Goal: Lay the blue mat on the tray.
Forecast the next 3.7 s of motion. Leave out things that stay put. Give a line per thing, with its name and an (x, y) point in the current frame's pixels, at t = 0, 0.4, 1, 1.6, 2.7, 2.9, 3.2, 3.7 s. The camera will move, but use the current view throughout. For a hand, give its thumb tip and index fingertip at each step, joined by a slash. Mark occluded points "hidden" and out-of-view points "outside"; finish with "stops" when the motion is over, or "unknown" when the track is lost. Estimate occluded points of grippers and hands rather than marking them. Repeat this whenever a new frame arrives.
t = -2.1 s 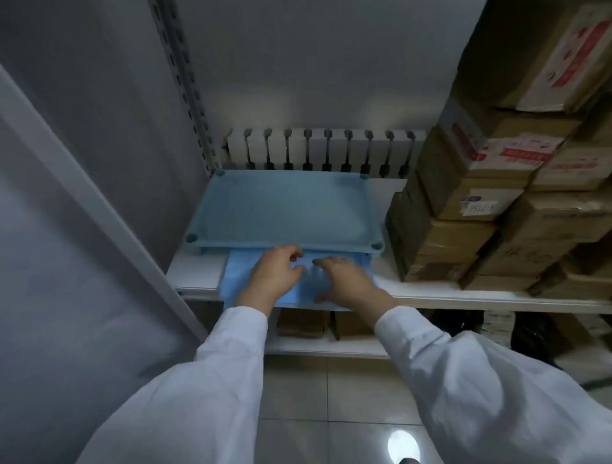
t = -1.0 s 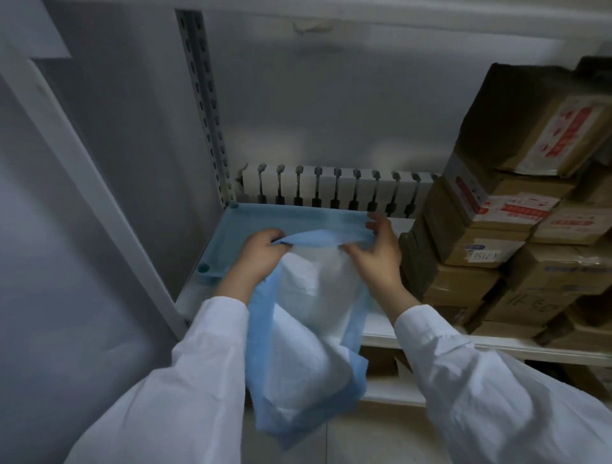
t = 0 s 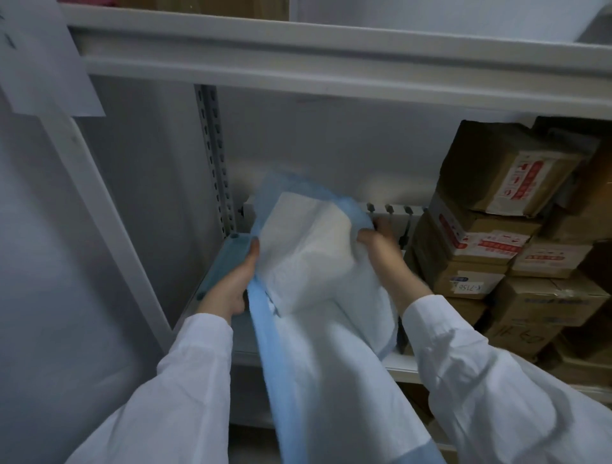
blue and white mat: (320, 320) (308, 310) (303, 303) (300, 337) (306, 300) (310, 297) (308, 285) (312, 268)
left hand: (263, 241)/(271, 264) (278, 266)/(288, 273) (233, 227)/(256, 225) (222, 278)/(215, 260) (196, 236)/(210, 222) (239, 232)/(229, 218) (254, 222)/(228, 212) (299, 236)/(291, 214)
right hand: (356, 233)/(359, 222) (354, 221)/(374, 192) (321, 289)/(313, 293) (399, 236)/(402, 228) (374, 228)/(387, 206) (389, 220)/(399, 215) (388, 208)/(399, 210) (357, 164)/(355, 165)

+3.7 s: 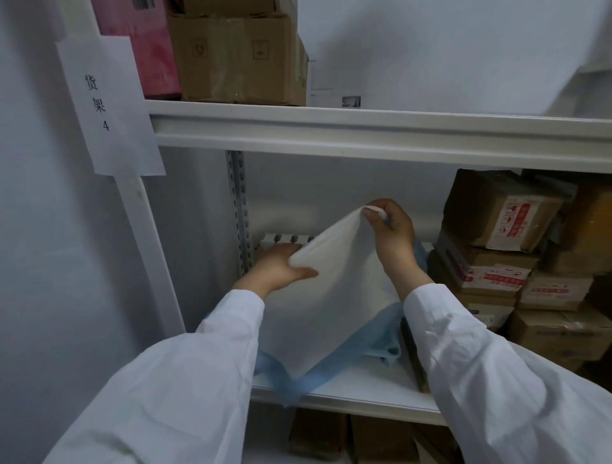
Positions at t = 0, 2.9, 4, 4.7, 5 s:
blue and white mat: (330, 301) (316, 301) (307, 313) (303, 315) (300, 320)
left hand: (317, 272)/(309, 252) (273, 331)/(252, 326) (279, 354)/(285, 347) (277, 358)/(274, 352) (311, 322)/(303, 336)
right hand: (368, 207)/(367, 208) (366, 319)/(396, 307) (353, 364)/(348, 348) (352, 360)/(358, 354) (342, 338)/(345, 318)

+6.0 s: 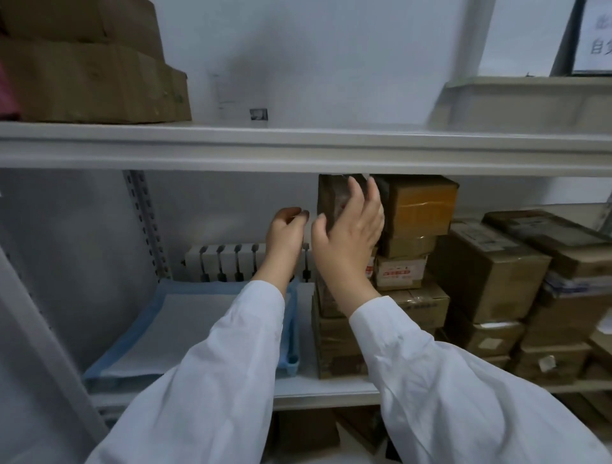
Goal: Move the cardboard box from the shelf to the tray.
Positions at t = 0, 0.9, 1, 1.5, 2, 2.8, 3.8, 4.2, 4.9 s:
small cardboard box with red-printed tape: (339, 201) (315, 205) (309, 207) (244, 229) (207, 258) (179, 297) (169, 303) (169, 302) (167, 308)
left hand: (305, 213)/(303, 210) (297, 192)/(318, 195) (282, 197)/(305, 199) (206, 248)/(240, 231) (178, 257)/(191, 256) (191, 297)/(159, 291) (179, 316)/(157, 302) (183, 311)/(136, 301) (209, 271)/(214, 265)
right hand: (323, 214)/(352, 178) (324, 203)/(334, 183) (317, 203)/(325, 189) (247, 227)/(267, 213) (219, 246)/(216, 260) (186, 284)/(192, 291) (175, 318)/(193, 315) (186, 312)/(201, 309) (233, 255)/(223, 250)

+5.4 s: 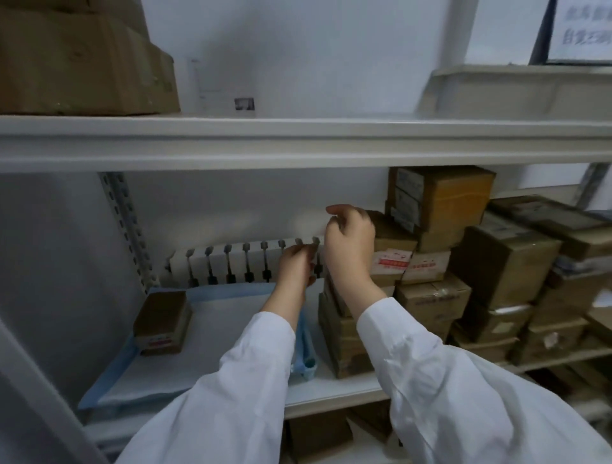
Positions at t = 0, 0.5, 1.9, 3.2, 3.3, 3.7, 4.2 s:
small cardboard box with red-printed tape: (387, 247) (374, 254) (377, 251) (301, 244) (295, 251) (260, 263) (198, 289)
small cardboard box with white handwritten sticker: (339, 298) (339, 298) (339, 298) (356, 268) (359, 269) (326, 249) (259, 274)
cardboard box with orange tape: (443, 196) (502, 191) (519, 206) (519, 206) (519, 206) (519, 206) hidden
flat cardboard box with barcode label: (430, 234) (439, 209) (459, 214) (465, 219) stops
small cardboard box with red-lettered white tape: (426, 266) (412, 222) (427, 235) (434, 238) stops
left hand: (314, 249)/(319, 251) (358, 231)/(343, 247) (363, 228)/(347, 216) (296, 235)/(289, 239) (290, 243)/(286, 247) (255, 259)/(252, 260) (191, 291)/(187, 299)
right hand: (336, 219)/(326, 207) (446, 185)/(459, 171) (456, 222)/(492, 201) (334, 272)/(376, 246) (333, 277)/(381, 245) (302, 263)/(345, 233) (228, 287)/(276, 260)

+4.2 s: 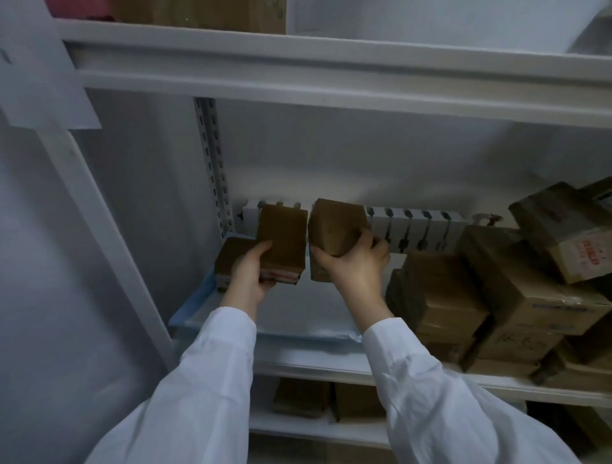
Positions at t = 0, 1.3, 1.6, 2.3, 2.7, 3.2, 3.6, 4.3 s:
small cardboard box with red-printed tape: (282, 242) (275, 261) (271, 265) (272, 260) stops
small cardboard box with white handwritten sticker: (337, 237) (311, 231) (298, 231) (235, 247) (231, 272) (231, 284) (233, 294) (239, 294)
left hand: (273, 242)/(265, 249) (259, 249)/(257, 263) (257, 244)/(257, 257) (200, 270)/(205, 288) (206, 251)/(209, 268) (213, 266)/(208, 283) (216, 272)/(214, 288) (242, 252)/(238, 248)
right hand: (313, 245)/(363, 226) (288, 238)/(327, 220) (277, 241)/(315, 219) (229, 261)/(252, 226) (237, 287)/(228, 248) (241, 302)/(227, 262) (246, 312)/(236, 274) (251, 271)/(249, 260)

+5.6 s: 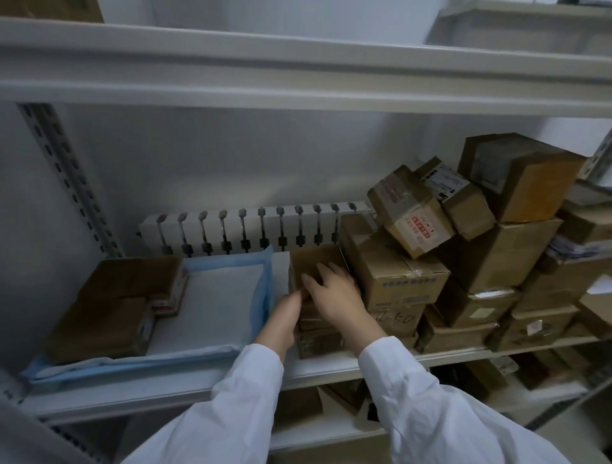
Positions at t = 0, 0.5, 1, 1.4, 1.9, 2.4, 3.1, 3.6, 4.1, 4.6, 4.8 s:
plain brown cardboard box: (318, 273) (265, 265) (253, 274) (252, 277) (224, 270) (180, 264) (122, 263) (144, 266) (134, 263) (84, 252) (80, 256)
cardboard box with white shipping label: (319, 340) (316, 311) (317, 306) (303, 305) (294, 295) (265, 246) (219, 287) (233, 292) (221, 291) (221, 282) (221, 282)
left hand: (308, 281)/(313, 294) (249, 264)/(250, 270) (241, 272)/(239, 278) (240, 275)/(239, 281) (206, 272)/(210, 278) (156, 273)/(172, 276) (93, 274)/(110, 280) (119, 275)/(134, 279) (118, 263)/(126, 271) (67, 246)/(81, 258) (60, 248)/(76, 262)
right hand: (306, 273)/(317, 259) (315, 284)/(320, 264) (287, 314)/(338, 289) (303, 293)/(316, 295) (289, 290)/(307, 290) (270, 243)/(296, 245) (231, 275)/(224, 283) (249, 290)/(248, 291) (215, 255)/(218, 251) (106, 269)/(111, 253) (103, 276)/(114, 253)

